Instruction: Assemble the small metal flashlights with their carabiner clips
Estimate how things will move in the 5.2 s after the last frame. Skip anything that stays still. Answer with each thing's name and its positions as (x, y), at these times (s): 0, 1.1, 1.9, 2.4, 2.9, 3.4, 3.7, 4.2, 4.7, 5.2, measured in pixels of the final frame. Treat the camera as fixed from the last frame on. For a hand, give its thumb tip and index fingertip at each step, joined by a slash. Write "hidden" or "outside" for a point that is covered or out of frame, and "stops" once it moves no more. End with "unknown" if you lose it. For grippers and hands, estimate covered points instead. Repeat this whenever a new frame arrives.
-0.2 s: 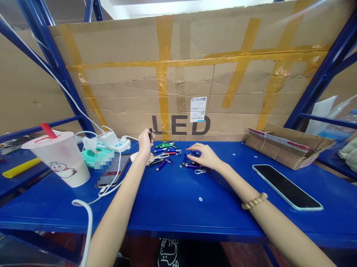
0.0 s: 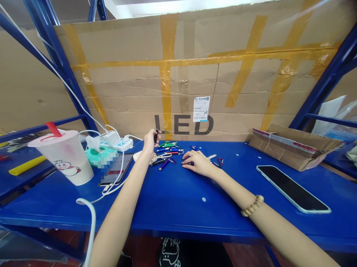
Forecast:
black mini flashlight: (156, 136) (183, 155) (173, 147) (178, 149) (183, 155) (183, 152) (178, 148) (174, 147) (169, 144) (173, 147)
left hand: (156, 132)/(160, 133) (183, 147)/(183, 157) (174, 143)/(175, 149) (177, 145)/(178, 152) (184, 149)/(183, 156) (183, 147)/(182, 155) (177, 144)/(178, 151) (175, 143)/(175, 149) (167, 140)/(169, 147) (178, 155)/(180, 155)
right hand: (183, 166)/(182, 166) (187, 153)/(185, 155) (194, 162)/(192, 162) (191, 163)/(192, 163) (188, 150)/(187, 150) (189, 149)/(187, 151) (201, 154)/(198, 154) (208, 162)/(200, 162) (206, 161)/(201, 161) (199, 154)/(197, 155)

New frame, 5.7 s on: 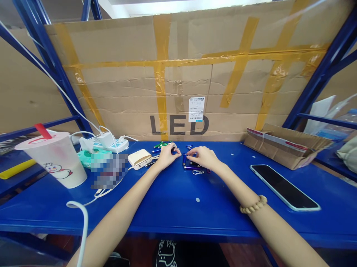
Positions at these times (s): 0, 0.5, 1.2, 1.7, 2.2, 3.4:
left hand: (181, 154)/(174, 151) (185, 150)/(173, 147) (184, 147)/(175, 148) (180, 155)/(178, 158) (179, 156)/(177, 158) unknown

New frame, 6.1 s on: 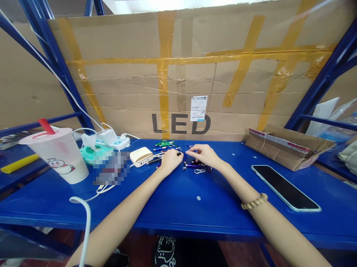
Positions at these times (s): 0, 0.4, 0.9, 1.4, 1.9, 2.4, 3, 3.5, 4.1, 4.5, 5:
black mini flashlight: (179, 154) (174, 150) (178, 153) (180, 154) (181, 155) (182, 159) (183, 162) (183, 160) (182, 161) (184, 163) (184, 158)
left hand: (181, 153)/(180, 160) (177, 149)/(177, 156) (180, 151)/(179, 158) (183, 153)/(183, 158) (183, 155)/(183, 159) (184, 160)/(183, 165) (182, 162)/(179, 164) (182, 160)/(180, 161) (183, 161)/(181, 163) (183, 161)/(180, 161) (186, 159)/(185, 158)
right hand: (187, 153)/(187, 155) (183, 169)/(181, 167) (186, 146)/(185, 146) (183, 150)/(182, 150) (183, 152)/(181, 152) (185, 158)/(184, 158) (183, 162)/(186, 165) (181, 159)/(186, 164) (179, 160)/(187, 166) (184, 162)/(187, 164) (187, 156)/(190, 156)

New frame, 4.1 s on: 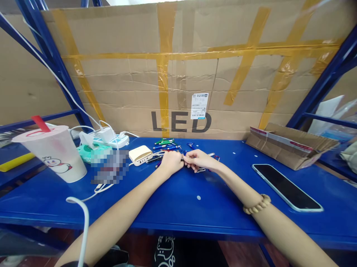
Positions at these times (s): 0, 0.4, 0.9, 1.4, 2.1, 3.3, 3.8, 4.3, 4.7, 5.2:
black mini flashlight: (182, 159) (183, 161) (184, 157) (182, 155) (179, 152) (174, 151) (172, 142) (159, 137) (164, 137) (157, 138)
silver carabiner clip: (200, 170) (200, 170) (200, 170) (200, 170) (200, 170) (200, 170) (200, 170) (200, 170) (199, 166) (202, 145)
left hand: (183, 160)/(180, 162) (183, 160)/(180, 160) (186, 157)/(185, 156) (184, 144)/(181, 157) (178, 145)/(180, 153) (170, 140)/(176, 148) (176, 145)/(177, 147) (165, 139)/(164, 141) (169, 140)/(169, 141) (161, 133)/(160, 135)
right hand: (179, 159)/(187, 165) (184, 160)/(187, 163) (187, 154)/(191, 155) (182, 151)/(185, 159) (182, 148)/(182, 150) (197, 139)/(194, 139) (200, 149)/(197, 147) (198, 163)/(196, 161) (201, 166)/(195, 166) (205, 143)/(200, 141)

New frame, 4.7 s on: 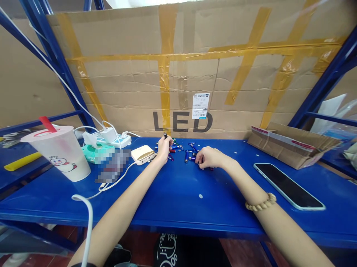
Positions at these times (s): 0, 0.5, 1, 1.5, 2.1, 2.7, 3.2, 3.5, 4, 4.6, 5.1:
black mini flashlight: (166, 136) (159, 137) (154, 136) (157, 137) (161, 139) (162, 140) (163, 140) (164, 141) (182, 143) (185, 145) (179, 139)
silver carabiner clip: (201, 165) (203, 145) (210, 156) hidden hidden hidden hidden (211, 157) stops
silver mini flashlight with dark clip: hidden (207, 153) (207, 153) (207, 154) (210, 147) (218, 150) (204, 153) (202, 147) (200, 147) (199, 148) (190, 148)
left hand: (171, 139)/(171, 141) (163, 133)/(162, 135) (157, 130)/(156, 132) (161, 131)/(160, 133) (165, 132)/(164, 135) (166, 133)/(165, 136) (166, 134)/(166, 137) (167, 134)/(167, 137) (195, 145)/(184, 146) (198, 151)/(188, 150) (191, 142)/(184, 146)
right hand: (202, 165)/(196, 165) (206, 142)/(202, 140) (210, 152)/(208, 150) (211, 157)/(206, 155) (211, 136)/(209, 131) (215, 140)/(210, 136) (200, 151)/(199, 152) (204, 135)/(203, 137) (199, 135)/(198, 137) (196, 139)/(193, 133) (197, 145)/(192, 139)

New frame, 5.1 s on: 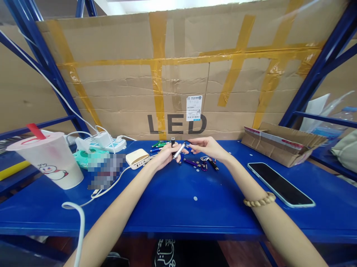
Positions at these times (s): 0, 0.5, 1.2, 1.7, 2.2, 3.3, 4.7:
silver mini flashlight with dark clip: (179, 151) (187, 153) (188, 155) (184, 147) (183, 147) (180, 145) (181, 149)
left hand: (185, 145)/(177, 149) (184, 149)/(179, 154) (177, 143)/(181, 149) (180, 139)/(180, 151) (183, 142)/(181, 152) stops
right hand: (190, 147)/(185, 141) (191, 142)/(190, 148) (190, 142)/(187, 140) (188, 148)/(184, 144) (185, 149)/(185, 146) (184, 144)/(178, 140) (182, 152)/(179, 151)

